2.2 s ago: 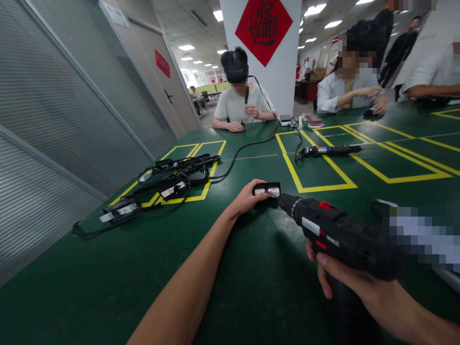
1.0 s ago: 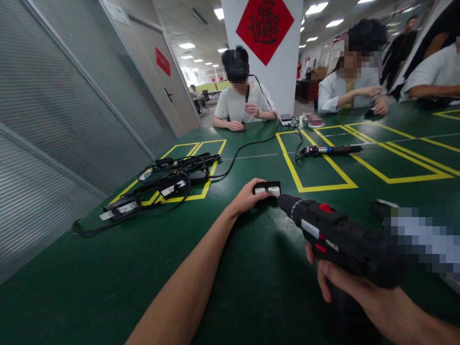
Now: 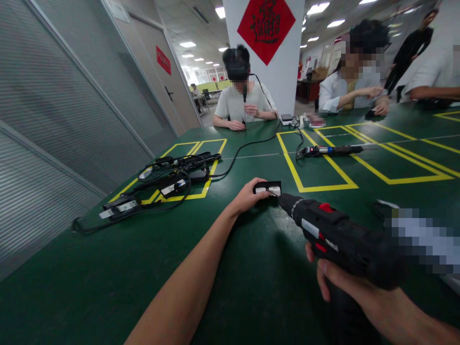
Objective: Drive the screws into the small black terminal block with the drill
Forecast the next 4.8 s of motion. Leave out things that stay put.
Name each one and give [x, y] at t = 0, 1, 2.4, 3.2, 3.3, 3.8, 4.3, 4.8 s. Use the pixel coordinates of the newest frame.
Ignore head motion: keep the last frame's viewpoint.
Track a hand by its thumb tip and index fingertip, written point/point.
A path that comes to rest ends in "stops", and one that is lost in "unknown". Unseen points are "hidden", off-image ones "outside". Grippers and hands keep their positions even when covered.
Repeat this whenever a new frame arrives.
right hand: [319, 256]/[315, 269] [317, 254]/[312, 259] [317, 251]/[313, 269] [318, 252]/[311, 262] [317, 252]/[311, 261] [318, 251]/[312, 260] [317, 251]/[313, 269] [318, 251]/[313, 260]

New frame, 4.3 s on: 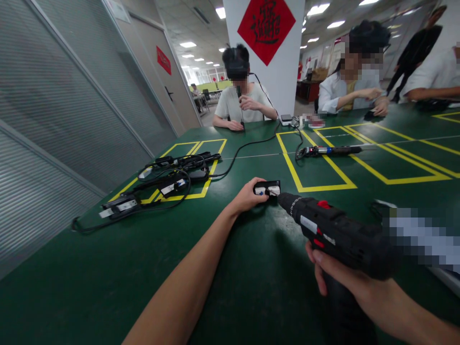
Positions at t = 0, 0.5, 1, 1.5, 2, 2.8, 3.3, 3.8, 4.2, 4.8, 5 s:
right hand: [315, 249]/[311, 266] [317, 249]/[311, 258] [316, 247]/[309, 260] [316, 248]/[310, 257] [316, 249]/[312, 266] [317, 246]/[312, 261] [318, 249]/[317, 269] [317, 249]/[315, 267] [318, 246]/[312, 257] stops

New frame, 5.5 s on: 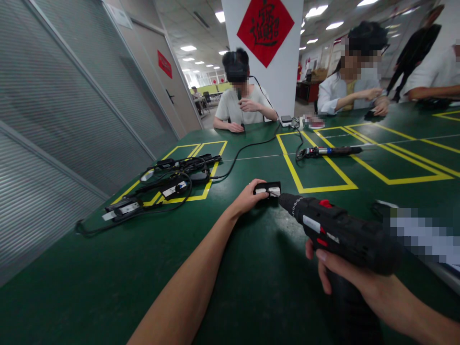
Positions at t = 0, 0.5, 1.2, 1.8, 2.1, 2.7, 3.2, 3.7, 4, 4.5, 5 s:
black and red cordless drill: [345, 238] [345, 238] [345, 238] [344, 238] [345, 239] [346, 238] [348, 242] [345, 251] [343, 250] [341, 247] [343, 246]
right hand: [317, 247]/[311, 256] [318, 248]/[312, 255] [317, 247]/[312, 256] [319, 248]/[315, 265] [317, 249]/[316, 270] [320, 248]/[312, 256] [322, 253]/[312, 256] [313, 270]/[313, 261] [310, 268]/[311, 266] [316, 260]/[317, 258] [315, 262]/[317, 267]

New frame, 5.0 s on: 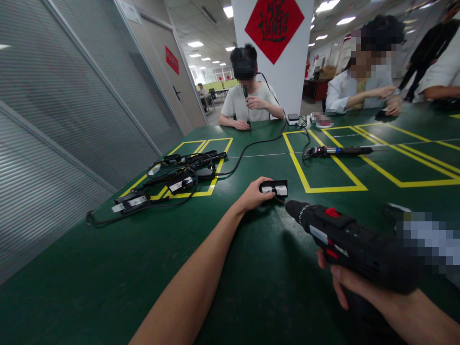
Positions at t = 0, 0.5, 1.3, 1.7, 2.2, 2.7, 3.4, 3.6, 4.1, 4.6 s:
right hand: [326, 263]/[326, 268] [327, 262]/[329, 269] [334, 259]/[327, 272] [330, 255]/[334, 285] [329, 254]/[322, 269] [329, 253]/[324, 266] [329, 254]/[324, 266] [327, 252]/[323, 268] [330, 252]/[323, 262] [329, 252]/[322, 261]

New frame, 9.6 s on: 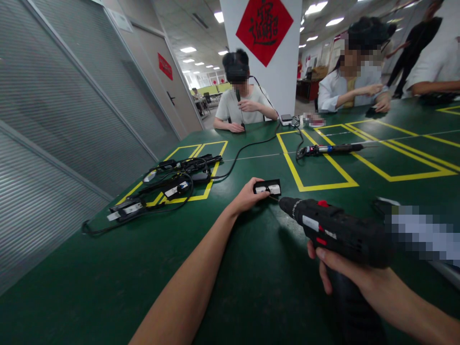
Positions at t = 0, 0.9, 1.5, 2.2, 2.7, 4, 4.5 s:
right hand: [318, 247]/[311, 259] [320, 247]/[313, 253] [326, 246]/[316, 252] [322, 245]/[309, 246] [319, 243]/[313, 251] [317, 241]/[314, 254] [318, 239]/[313, 247]

